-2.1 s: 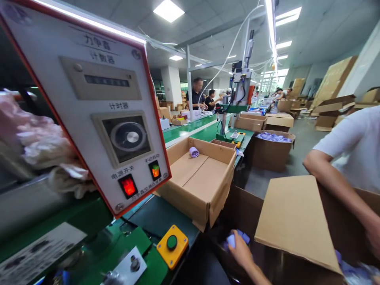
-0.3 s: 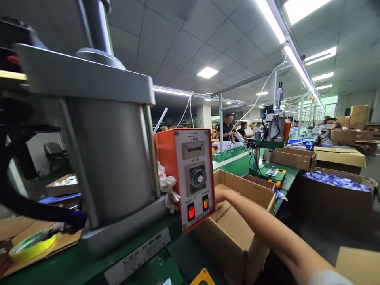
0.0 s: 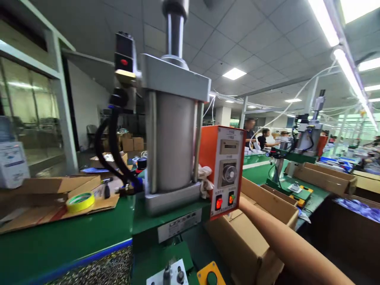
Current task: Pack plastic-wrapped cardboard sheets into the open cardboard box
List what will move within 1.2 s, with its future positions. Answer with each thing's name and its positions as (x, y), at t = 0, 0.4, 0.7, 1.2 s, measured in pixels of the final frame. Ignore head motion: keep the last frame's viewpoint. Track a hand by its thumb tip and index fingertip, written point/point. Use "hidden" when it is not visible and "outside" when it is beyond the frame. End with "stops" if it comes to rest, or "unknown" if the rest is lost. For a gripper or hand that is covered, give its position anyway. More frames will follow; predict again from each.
purple plastic cup-shaped part: hidden (206, 248) (173, 266) (175, 274)

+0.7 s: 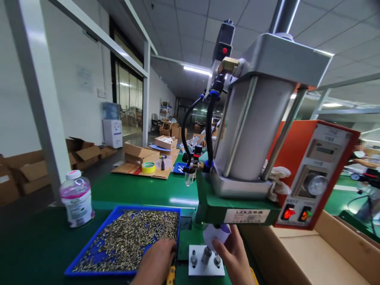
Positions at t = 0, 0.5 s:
purple plastic cup-shaped part: (216, 236) (214, 243)
right hand: (214, 238)/(217, 216) (209, 252)/(215, 229)

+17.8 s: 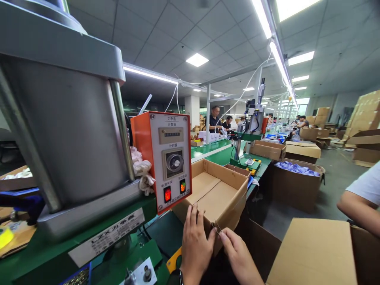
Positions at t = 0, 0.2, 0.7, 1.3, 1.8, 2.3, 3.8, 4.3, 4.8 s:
small metal snips: (218, 230) (216, 228) (216, 226) (216, 221) (215, 223) (216, 228) (215, 243) hidden hidden
left hand: (209, 226)/(204, 209) (208, 222)/(202, 208) (207, 220)/(200, 204) (207, 220)/(202, 203) (206, 222)/(202, 205) (207, 226)/(201, 208) (201, 233)/(206, 214) (211, 219)/(215, 217) (208, 219)/(211, 216)
right hand: (219, 231)/(219, 245) (219, 230)/(219, 241) (220, 229)/(218, 239) (215, 223)/(215, 230) (214, 223)/(216, 230) (212, 227)/(215, 234) (215, 239)/(212, 249) unknown

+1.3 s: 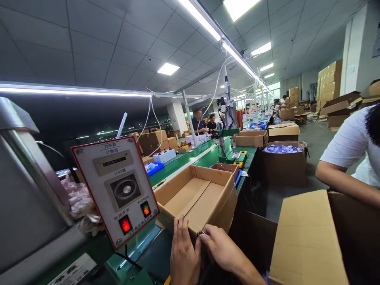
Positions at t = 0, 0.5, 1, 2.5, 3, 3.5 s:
shallow open cardboard box: (199, 201) (198, 203) (199, 207) (197, 210) (197, 208) (196, 206)
small metal snips: (202, 234) (202, 236) (201, 243) (206, 258) hidden hidden
left hand: (196, 235)/(187, 218) (194, 237)/(188, 220) (197, 241)/(188, 223) (190, 251)/(192, 229) (197, 233)/(202, 229) (194, 234)/(199, 229)
right hand: (202, 236)/(203, 244) (200, 237)/(203, 244) (195, 244)/(203, 249) (204, 254)/(205, 264) unknown

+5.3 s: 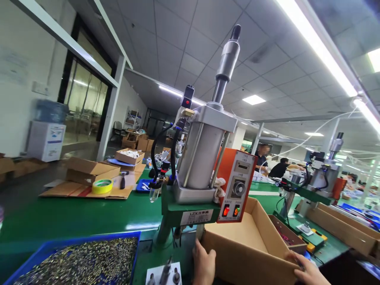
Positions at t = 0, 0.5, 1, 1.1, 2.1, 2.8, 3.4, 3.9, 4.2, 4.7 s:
shallow open cardboard box: (249, 245) (245, 239) (249, 234) (255, 236) (254, 229) (252, 237) (251, 232) (261, 239) (265, 239) (261, 236)
small metal snips: hidden hidden hidden hidden (253, 275) outside outside outside hidden hidden
left hand: (206, 251)/(196, 238) (214, 259)/(208, 244) (239, 274)/(242, 261) (236, 248)/(240, 239) (255, 255)/(251, 262) (253, 252)/(249, 260) (245, 264)/(252, 259) (246, 264)/(249, 259) (248, 262)/(250, 259) (251, 261)/(255, 262)
right hand: (299, 273)/(290, 266) (280, 232)/(283, 236) (303, 255)/(302, 255) (291, 270)/(286, 275) (253, 270)/(249, 283) unknown

